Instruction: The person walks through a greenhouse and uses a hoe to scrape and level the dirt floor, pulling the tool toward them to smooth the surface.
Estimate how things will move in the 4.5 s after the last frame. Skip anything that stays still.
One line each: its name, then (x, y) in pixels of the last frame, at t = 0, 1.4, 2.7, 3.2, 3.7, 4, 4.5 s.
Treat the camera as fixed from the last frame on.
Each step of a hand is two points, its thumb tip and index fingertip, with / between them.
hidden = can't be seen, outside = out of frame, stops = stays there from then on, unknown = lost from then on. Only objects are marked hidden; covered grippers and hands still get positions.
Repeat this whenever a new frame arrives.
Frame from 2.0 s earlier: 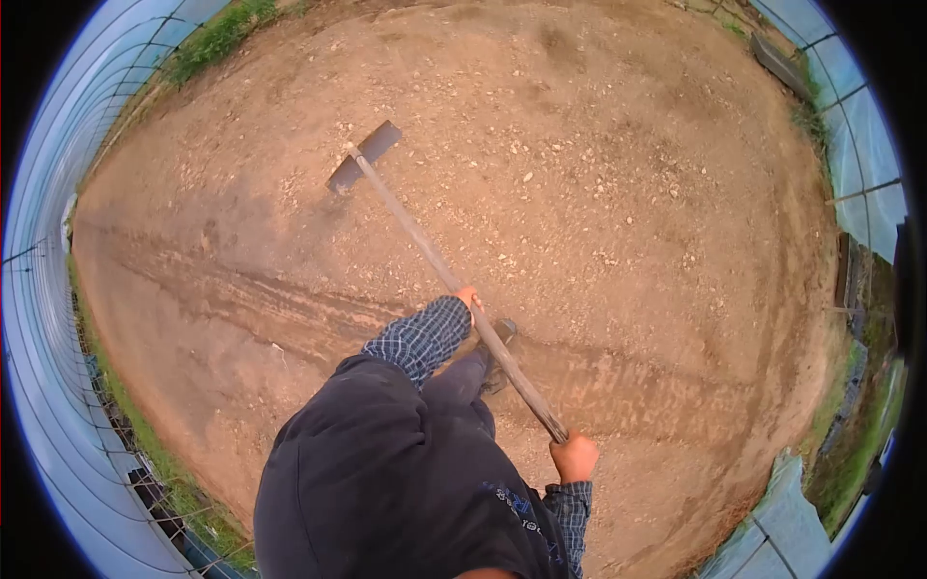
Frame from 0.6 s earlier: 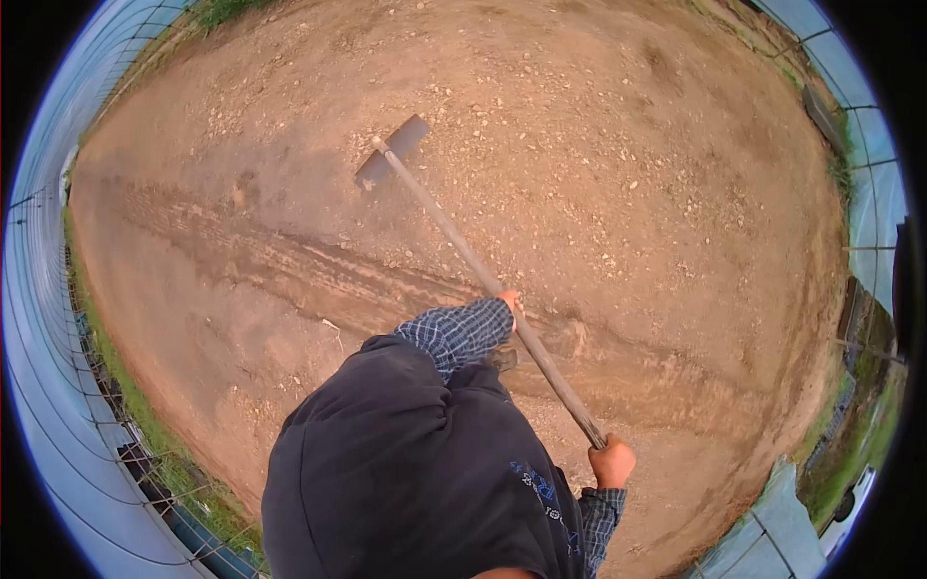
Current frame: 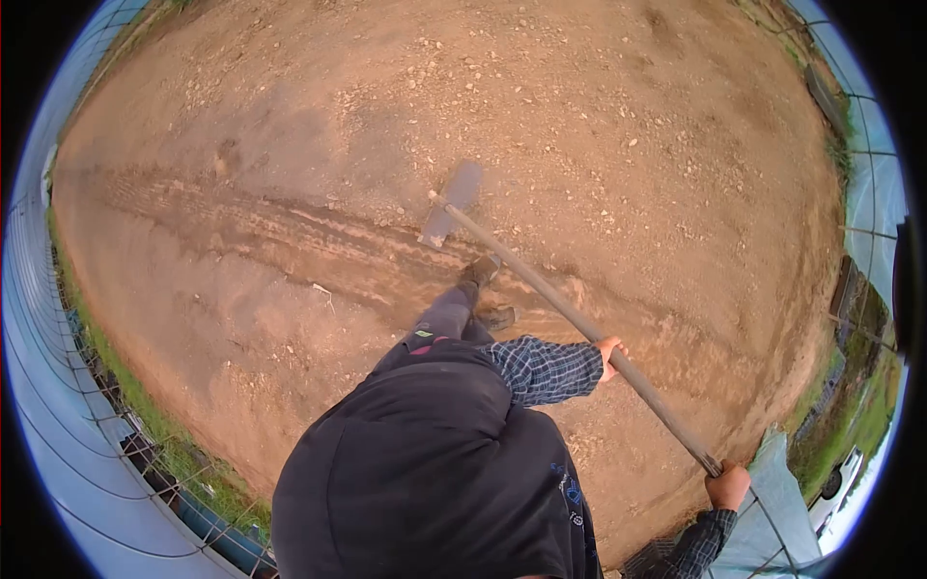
wooden-handled hoe: (556, 300) (342, 178) (251, 192) (308, 217) (248, 117) (286, 167) (319, 166)
left hand: (620, 339)/(617, 343) (385, 201)/(384, 206) (295, 201)/(294, 205) (351, 280)/(351, 283) (277, 140)/(277, 146) (299, 239)/(299, 240) (331, 232)/(332, 234)
right hand: (715, 473)/(721, 471) (452, 338)/(459, 336) (333, 318)/(337, 318) (347, 446)/(355, 449) (252, 259)/(259, 259) (266, 393)/(275, 398) (300, 380)/(309, 384)

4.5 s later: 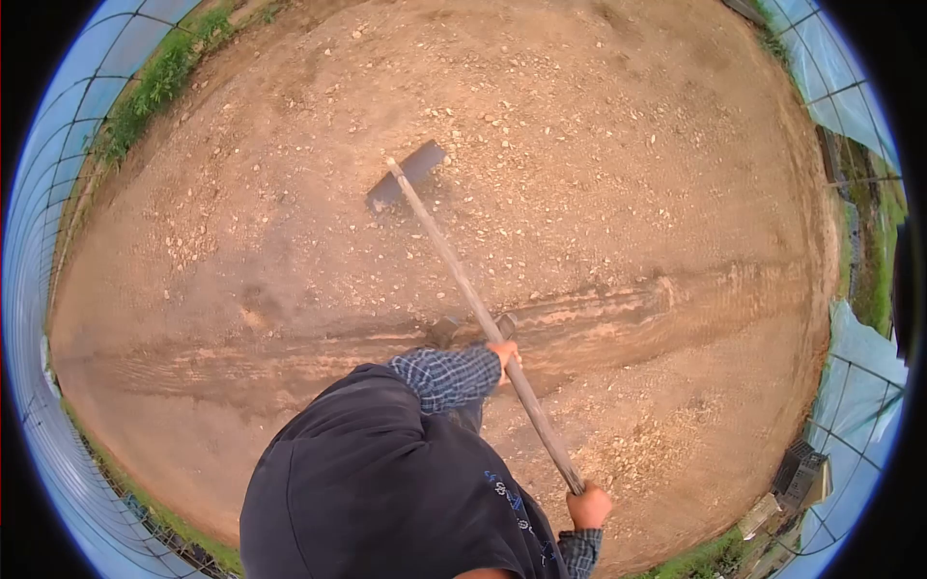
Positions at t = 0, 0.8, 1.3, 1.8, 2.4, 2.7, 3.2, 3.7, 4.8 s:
wooden-handled hoe: (465, 285) (536, 315) (510, 171) (560, 286) (596, 171) (635, 171) (703, 214) (611, 97) (512, 142)
left hand: (516, 348)/(515, 349) (574, 406)/(570, 409) (518, 205)/(516, 209) (578, 366)/(574, 370) (594, 211)/(590, 215) (638, 217)/(637, 221) (734, 261)/(732, 266) (599, 111)/(594, 114) (549, 155)/(552, 163)
right hand: (574, 493)/(583, 490) (584, 554)/(592, 555) (561, 367)/(572, 368) (561, 522)/(567, 528) (625, 357)/(627, 361) (673, 366)/(674, 367) (766, 387)/(771, 389) (688, 212)/(687, 215) (664, 258)/(669, 259)

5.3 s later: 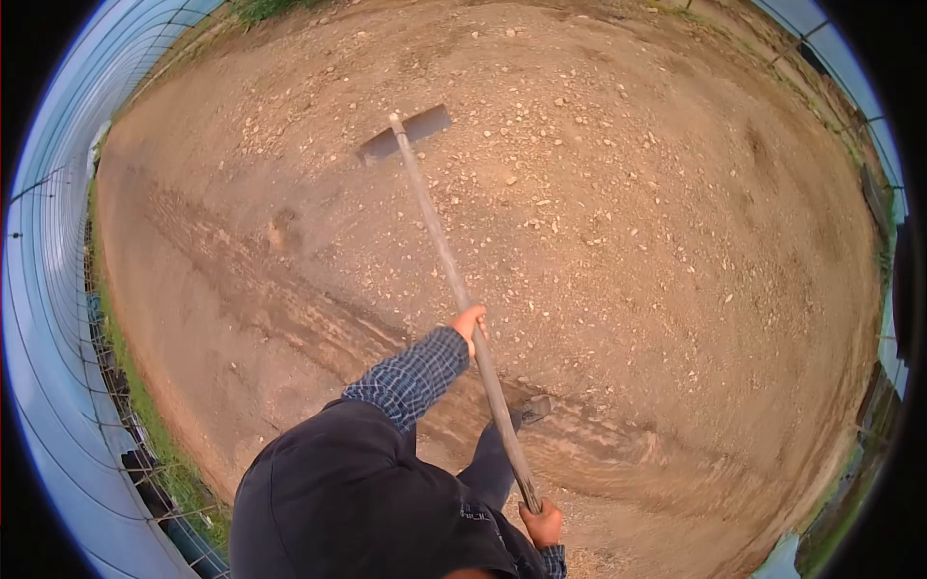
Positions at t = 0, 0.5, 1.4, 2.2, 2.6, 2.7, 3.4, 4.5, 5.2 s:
wooden-handled hoe: (450, 268) (506, 316) (332, 288) (274, 300) (318, 317) (308, 301) (305, 304) (302, 194) (301, 254)
left hand: (487, 311)/(483, 319) (550, 363)/(546, 373) (372, 325)/(369, 334) (317, 317)/(316, 325) (364, 358)/(362, 363) (349, 346)/(347, 351) (326, 375)/(323, 378) (319, 231)/(315, 236) (314, 311)/(309, 315)
right hand: (525, 507)/(536, 506) (591, 553)/(600, 553) (434, 545)/(450, 549) (383, 499)/(401, 503) (389, 548)/(404, 554) (365, 528)/(378, 535) (260, 530)/(276, 544) (279, 376)/(293, 380) (287, 463)/(301, 472)

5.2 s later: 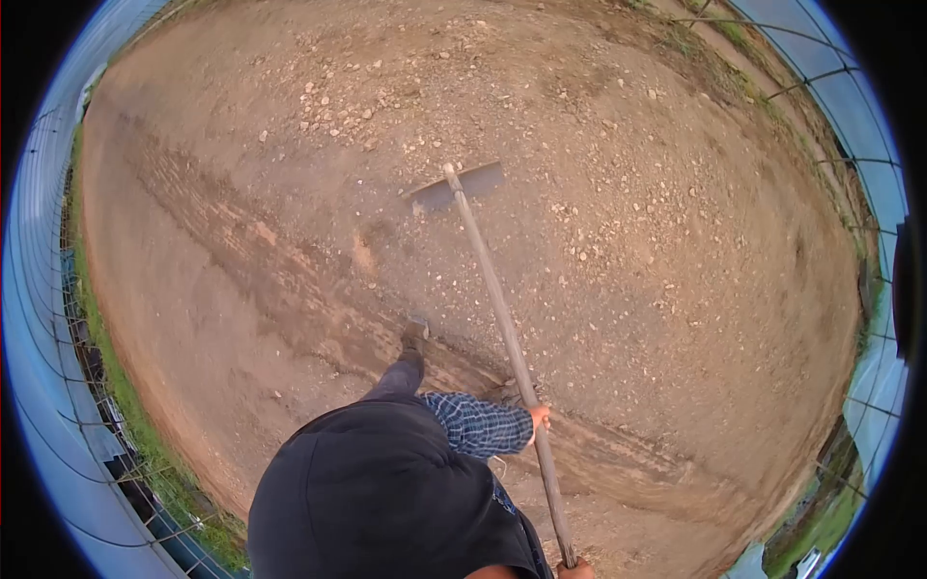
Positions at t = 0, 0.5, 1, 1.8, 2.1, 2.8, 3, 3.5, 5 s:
wooden-handled hoe: (511, 340) (441, 274) (502, 372) (313, 253) (290, 263) (337, 279) (299, 179) (314, 199) (333, 180)
left hand: (548, 415)/(543, 418) (471, 309)/(468, 317) (561, 427)/(558, 429) (349, 267)/(348, 274) (329, 284)/(327, 293) (363, 338)/(361, 342) (317, 211)/(315, 214) (302, 255)/(299, 257) (340, 233)/(334, 236)
right hand: (564, 562)/(572, 563) (518, 481)/(529, 479) (620, 569)/(629, 566) (409, 427)/(421, 425) (395, 454)/(409, 451) (353, 493)/(368, 496) (283, 349)/(294, 353) (273, 414)/(285, 423) (298, 355)/(310, 362)

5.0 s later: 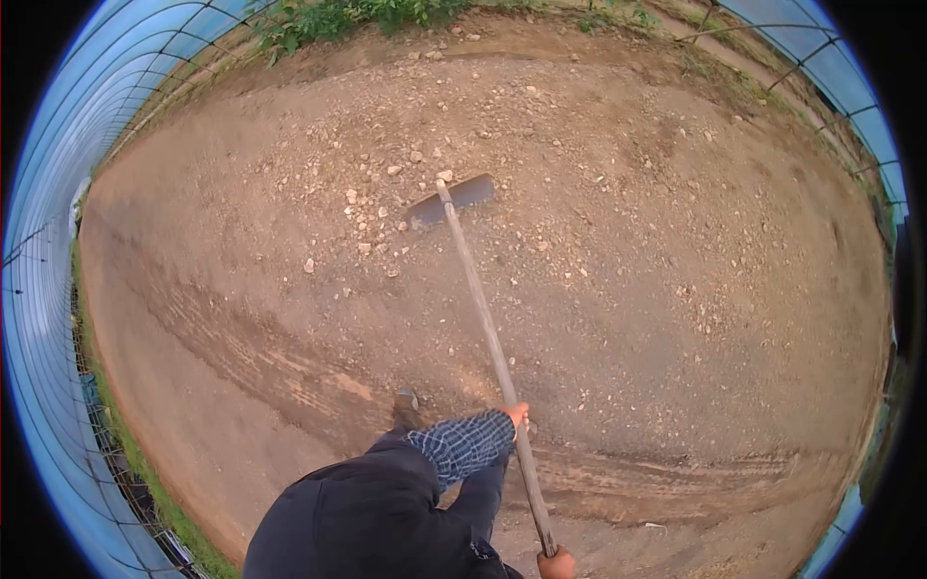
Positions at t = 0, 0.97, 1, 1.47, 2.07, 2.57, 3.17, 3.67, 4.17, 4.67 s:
wooden-handled hoe: (494, 343) (454, 386) (445, 376) (338, 254) (404, 359) (350, 298) (535, 455) (334, 362) (282, 369) (348, 435)
left hand: (527, 408)/(523, 415) (489, 443)/(487, 447) (489, 443)/(487, 447) (372, 278)/(371, 284) (443, 410)/(438, 414) (388, 329)/(384, 335) (616, 497)/(616, 502) (387, 378)/(388, 384) (332, 392)/(330, 398) (406, 474)/(405, 478)
right hand: (543, 555)/(555, 554) outside outside (422, 445)/(436, 444) (491, 551)/(504, 550) (443, 491)/(456, 489) outside (473, 516)/(488, 507) (404, 544)/(420, 540) outside

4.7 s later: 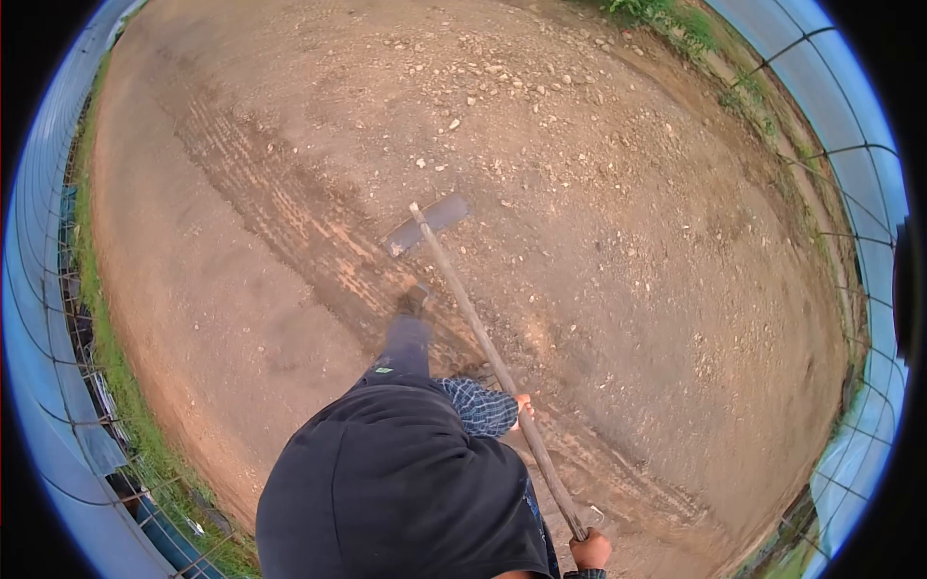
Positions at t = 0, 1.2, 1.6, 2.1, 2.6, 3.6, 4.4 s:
wooden-handled hoe: (488, 347) (394, 228) (411, 101) (411, 160) (462, 75) (524, 129) (537, 166)
left hand: (531, 396)/(528, 399) (389, 284)/(385, 284) (412, 133)/(407, 140) (386, 196)/(381, 198) (460, 106)/(453, 111) (512, 157)/(504, 160) (519, 194)/(510, 198)
right hand: (576, 539)/(585, 536) (333, 439)/(342, 446) (332, 221)/(341, 230) (288, 314)/(300, 323) (347, 162)/(353, 177) (401, 212)/(404, 226) (405, 251)/(409, 263)

